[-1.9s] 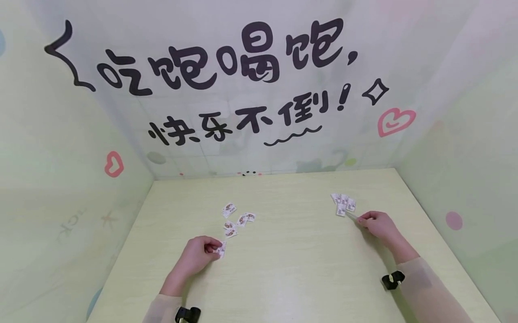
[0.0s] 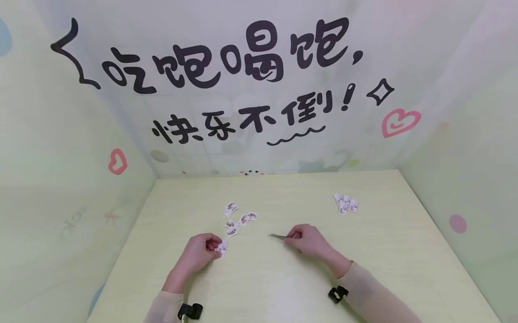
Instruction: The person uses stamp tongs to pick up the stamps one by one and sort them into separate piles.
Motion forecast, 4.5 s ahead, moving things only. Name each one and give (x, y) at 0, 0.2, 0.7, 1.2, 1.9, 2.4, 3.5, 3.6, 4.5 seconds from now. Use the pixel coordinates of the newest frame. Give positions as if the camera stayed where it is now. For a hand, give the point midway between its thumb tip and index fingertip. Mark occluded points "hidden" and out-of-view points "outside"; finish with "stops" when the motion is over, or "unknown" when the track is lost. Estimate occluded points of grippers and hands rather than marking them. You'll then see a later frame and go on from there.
metal stamp tongs: (281, 237) (257, 248) (239, 250) (236, 248) (235, 246) (233, 249) (245, 244) (247, 243) (266, 236)
rectangular white stamp: (222, 248) (222, 247) (222, 247) (222, 248) (222, 249) (222, 248) (232, 244) (234, 243) (253, 235)
left hand: (213, 249) (213, 248) (212, 247) (212, 248) (212, 247) (212, 247) (217, 242) (219, 241) (229, 234)
right hand: (278, 239) (255, 250) (237, 254) (232, 254) (231, 252) (229, 254) (242, 248) (244, 248) (263, 239)

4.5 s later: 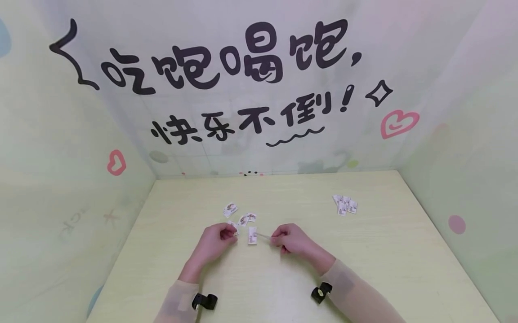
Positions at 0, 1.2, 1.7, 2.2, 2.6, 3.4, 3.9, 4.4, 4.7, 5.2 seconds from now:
metal stamp tongs: (265, 237) (286, 230) (287, 229) (298, 226) (311, 223) (347, 222) (360, 221) (363, 220) stops
rectangular white stamp: (253, 236) (272, 228) (273, 225) (284, 222) (297, 218) (334, 214) (348, 213) (351, 213) stops
left hand: (228, 235) (218, 212) stops
right hand: (262, 240) (283, 234) (284, 233) (294, 230) (306, 227) (340, 227) (354, 226) (357, 226) stops

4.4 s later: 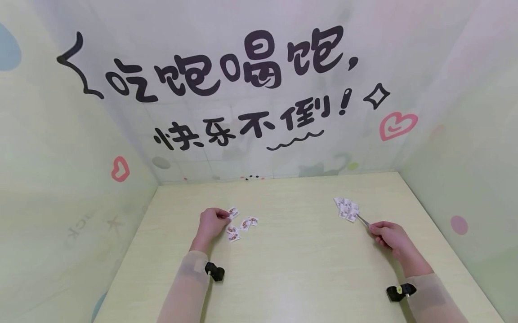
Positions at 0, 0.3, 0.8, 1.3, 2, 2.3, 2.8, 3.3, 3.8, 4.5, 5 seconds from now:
metal stamp tongs: (364, 222) (365, 222) (366, 223) (363, 222) (315, 222) (291, 218) (255, 212) (247, 214) stops
right hand: (359, 228) (360, 229) (362, 230) (357, 229) (312, 225) (288, 222) (253, 215) (245, 216) stops

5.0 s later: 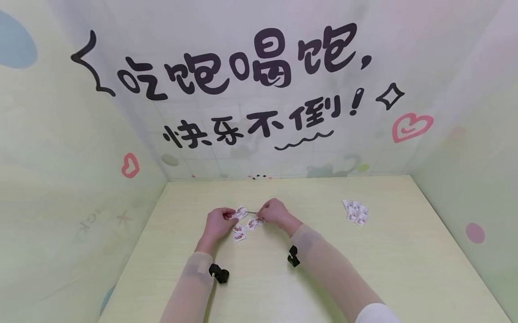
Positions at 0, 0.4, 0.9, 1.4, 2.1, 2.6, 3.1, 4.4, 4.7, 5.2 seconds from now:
metal stamp tongs: (253, 213) (255, 212) (253, 213) (256, 214) (255, 214) (266, 213) (295, 223) (302, 234) (302, 232) (303, 237)
rectangular white stamp: (240, 214) (242, 213) (242, 214) (244, 213) (244, 213) (255, 213) (284, 221) (292, 234) (292, 231) (296, 235)
left hand: (228, 216) (229, 215) (229, 215) (230, 214) (230, 214) (230, 212) (263, 214) (279, 232) (280, 229) (285, 232)
right hand: (250, 214) (252, 214) (250, 216) (253, 216) (252, 215) (263, 215) (292, 227) (299, 235) (299, 234) (302, 241)

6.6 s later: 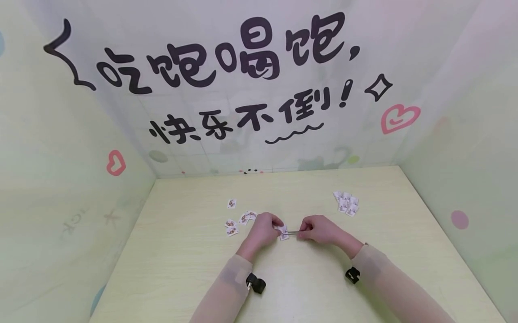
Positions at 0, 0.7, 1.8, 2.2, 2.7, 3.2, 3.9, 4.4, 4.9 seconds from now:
metal stamp tongs: (293, 232) (295, 232) (313, 225) (322, 223) (344, 218) (357, 216) (357, 217) (360, 213) (311, 213)
rectangular white stamp: (283, 233) (285, 230) (302, 221) (311, 219) (333, 213) (346, 210) stops
left hand: (274, 229) (274, 225) (240, 214) stops
right hand: (291, 234) (293, 234) (310, 228) (319, 227) (339, 223) (352, 221) (353, 223) (354, 220) (308, 217)

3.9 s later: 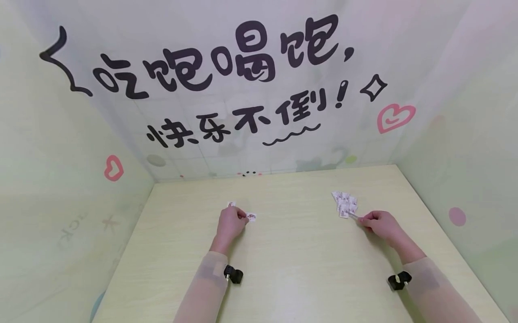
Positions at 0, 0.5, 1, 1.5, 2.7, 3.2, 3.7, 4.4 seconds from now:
metal stamp tongs: (355, 216) (358, 213) (310, 214) (273, 214) (261, 216) (259, 215) (272, 217) (292, 222)
round white stamp: (251, 217) (251, 217) (251, 217) (251, 217) (251, 217) (251, 217) (263, 216) (283, 220)
left hand: (239, 218) (239, 218) (239, 218) (238, 218) (239, 218) (239, 219) (238, 215) (260, 219)
right hand: (352, 222) (353, 219) (307, 218) (270, 216) (258, 217) (257, 217) (271, 220) (290, 226)

